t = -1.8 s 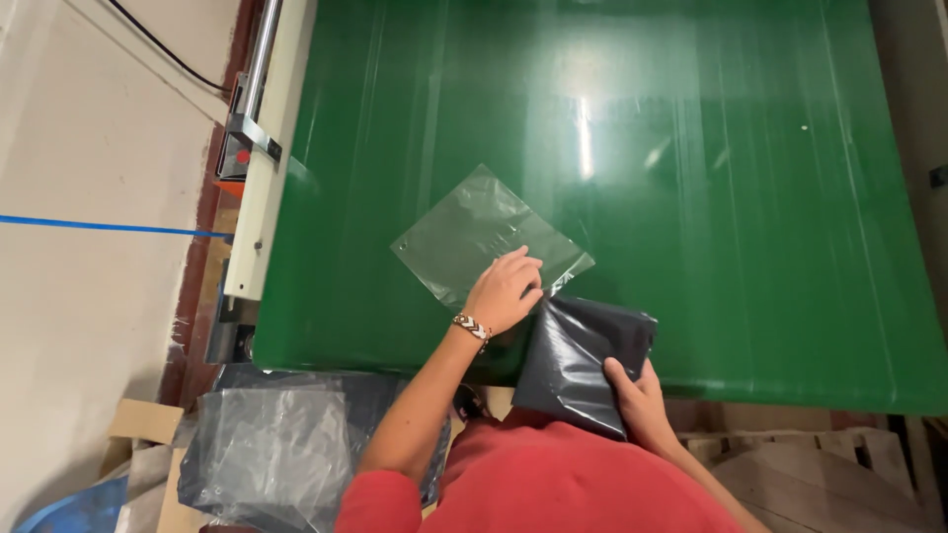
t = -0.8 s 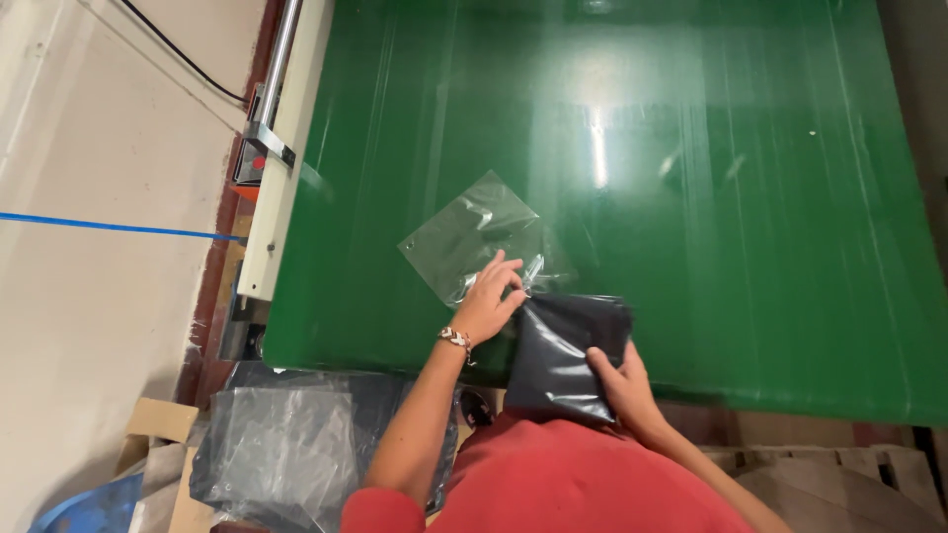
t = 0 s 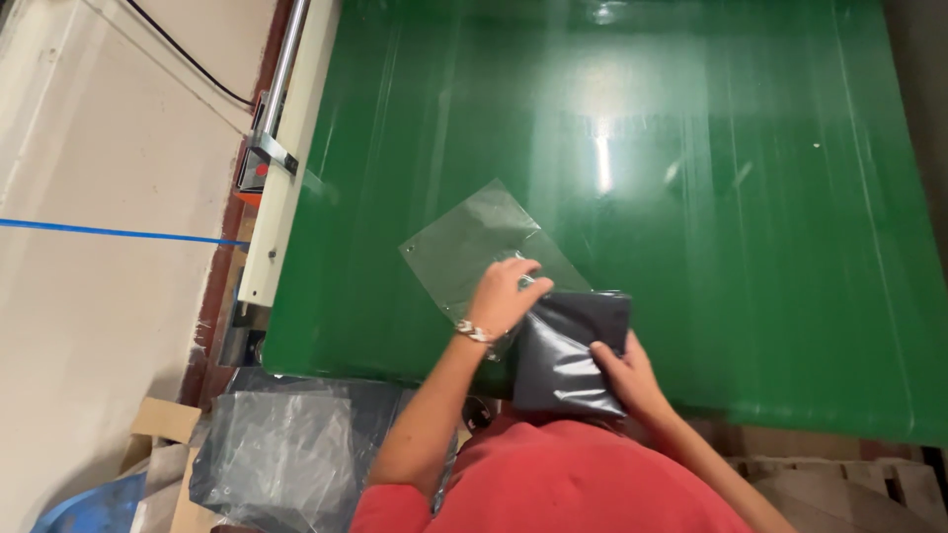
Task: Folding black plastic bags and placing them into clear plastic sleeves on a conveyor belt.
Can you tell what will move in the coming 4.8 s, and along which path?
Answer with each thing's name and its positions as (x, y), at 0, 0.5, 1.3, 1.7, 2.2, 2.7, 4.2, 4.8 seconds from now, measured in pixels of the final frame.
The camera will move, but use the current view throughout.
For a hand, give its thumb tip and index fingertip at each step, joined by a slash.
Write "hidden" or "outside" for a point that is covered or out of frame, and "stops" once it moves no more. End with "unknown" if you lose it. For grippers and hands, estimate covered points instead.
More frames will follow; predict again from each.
clear plastic sleeve: (489, 259) (491, 260) (504, 274) (511, 276) (519, 276) (556, 312) (502, 277) (495, 281)
folded black plastic bag: (572, 354) (541, 366) (536, 347) (547, 341) (551, 338) (569, 337) (499, 277) (486, 276)
small white paper label: hidden hidden hidden hidden hidden hidden (297, 361) (200, 394)
left hand: (551, 283)/(540, 269) (561, 298)/(555, 291) (489, 340)/(469, 349) (475, 341)/(468, 335) (478, 337)/(469, 328) (493, 377)/(485, 373) (279, 365)/(280, 361) (203, 409)/(199, 404)
right hand: (591, 342)/(596, 327) (555, 351)/(563, 326) (581, 290)/(588, 281) (578, 302)/(580, 308) (579, 299)/(584, 308) (614, 351)/(622, 365) (579, 283)/(576, 297) (543, 280)/(555, 282)

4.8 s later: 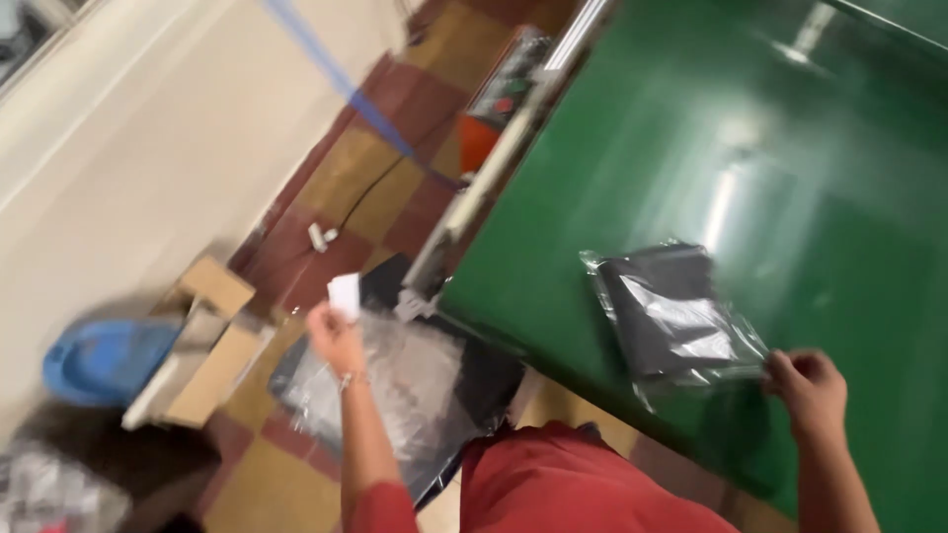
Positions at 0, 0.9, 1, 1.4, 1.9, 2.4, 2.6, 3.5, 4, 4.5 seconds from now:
clear plastic sleeve: (674, 321) (642, 302) (637, 295) (642, 300) (631, 288) (647, 305) (635, 315) outside outside outside
folded black plastic bag: (665, 312) (633, 296) (630, 290) (639, 289) (630, 283) (640, 300) (630, 315) outside outside outside
small white paper label: (344, 295) (720, 430) (713, 421) (693, 388) (661, 324) (682, 258) (663, 263) hidden hidden outside
left hand: (340, 310)/(339, 305) (680, 373)/(675, 376) (675, 371)/(671, 373) (686, 361)/(678, 357) (696, 357)/(685, 354) (705, 322)/(702, 313) (723, 349)/(736, 304) outside outside outside
right hand: (773, 354)/(780, 361) (730, 439)/(728, 436) (722, 429)/(721, 428) (702, 388)/(699, 391) (664, 331)/(668, 331) (730, 356)/(691, 334) (665, 394)/(659, 379) outside outside outside

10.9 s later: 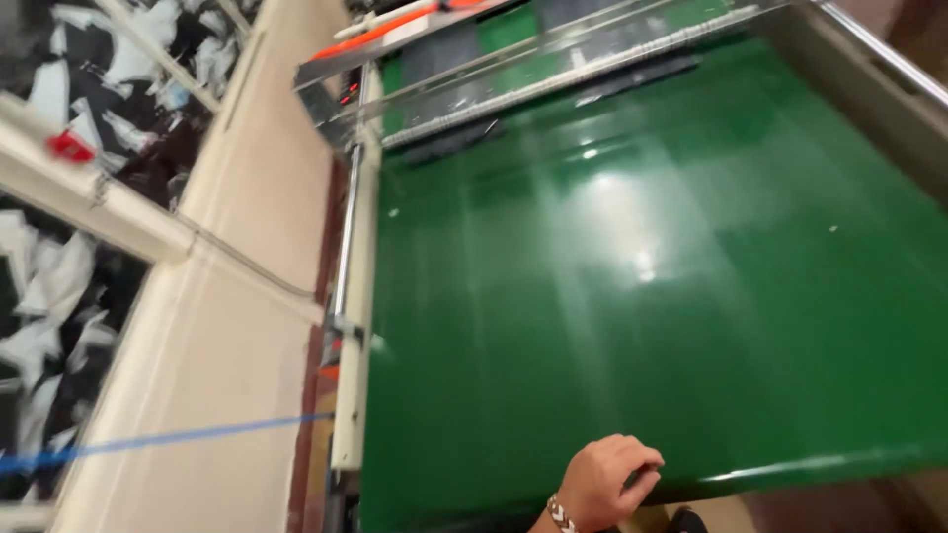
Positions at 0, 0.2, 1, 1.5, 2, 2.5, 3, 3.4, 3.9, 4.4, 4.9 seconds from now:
black plastic bag: (634, 77) (634, 77) (634, 77) (804, 275) (822, 255) (821, 255) (816, 253) (839, 263) (736, 297) (743, 277) (741, 271)
left hand: (657, 468)/(658, 465) (664, 473)/(667, 469) (767, 445)/(757, 418) (805, 300)/(770, 258) (834, 301)/(799, 255) (795, 492)/(783, 416) (758, 426)/(748, 430) (747, 424)/(738, 427) (637, 274)/(632, 275) (678, 284)/(650, 264) (746, 318)/(738, 304)

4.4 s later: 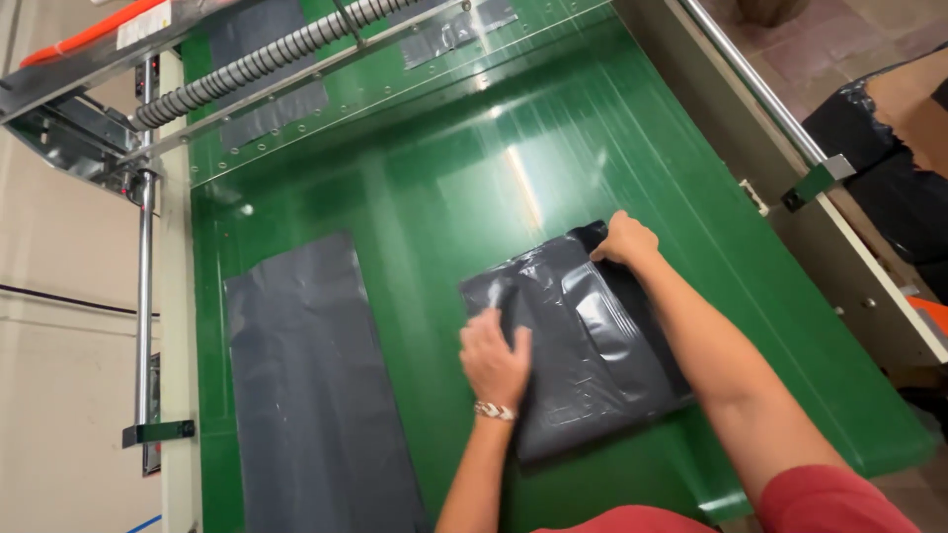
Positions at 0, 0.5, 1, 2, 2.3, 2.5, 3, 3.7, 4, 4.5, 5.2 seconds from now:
black plastic bag: (578, 343) (573, 331) (593, 381) (591, 383) (593, 425) (600, 414) (624, 401) (611, 411) stops
black plastic bag: (318, 407) (318, 407) (318, 407) (318, 407) (318, 407) (318, 407) (318, 407) (327, 403) (334, 403) (353, 424) (413, 388)
left hand: (525, 333)/(495, 314) (592, 368)/(585, 349) (486, 375)/(502, 364) (563, 468)/(541, 428) (603, 493)/(594, 492) (544, 402)/(558, 436) (580, 402)/(551, 391) outside outside outside (256, 404)/(255, 398)
right hand: (589, 260)/(616, 230) (586, 251)/(595, 237) (676, 379)/(665, 374) (614, 416)/(601, 367) (600, 502)/(579, 483) (633, 459)/(636, 465) (680, 413)/(686, 410) (441, 516)/(425, 493) outside/(401, 505) outside (393, 367)/(396, 349)

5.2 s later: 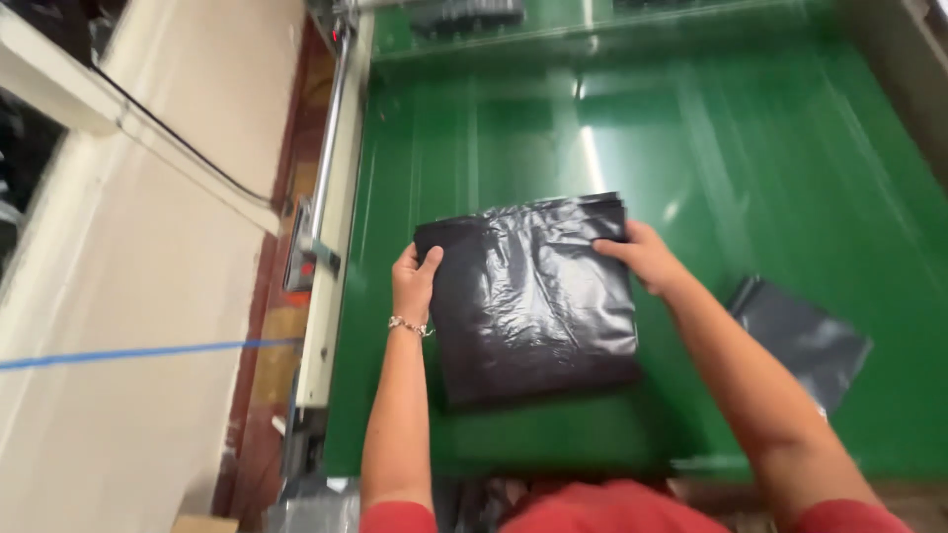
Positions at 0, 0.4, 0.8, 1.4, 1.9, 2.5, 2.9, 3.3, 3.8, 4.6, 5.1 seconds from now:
black plastic bag: (803, 343) (803, 343) (803, 343) (803, 343) (803, 343) (803, 343) (803, 343) (803, 343) (795, 346) (625, 348) (555, 371)
black plastic bag: (533, 302) (532, 310) (533, 309) (527, 339) (530, 344) (526, 331) (542, 399) (557, 363) (557, 371) (544, 387) hidden
left hand: (438, 247)/(436, 242) (449, 269)/(443, 276) (517, 289)/(514, 287) (429, 310)/(445, 306) (540, 334)/(533, 300) (479, 397)/(465, 356) (519, 376)/(530, 401) (514, 359)/(501, 367) (621, 362)/(602, 342) (592, 344)/(567, 332) (526, 347)/(498, 351)
right hand: (589, 246)/(589, 233) (566, 228)/(584, 210) (558, 239)/(564, 220) (605, 361)/(590, 352) (511, 350)/(517, 299) (558, 346)/(559, 306) (559, 448)/(547, 438) (590, 370)/(587, 370) (818, 359)/(856, 348) (664, 350)/(658, 317) (583, 353)/(581, 329)

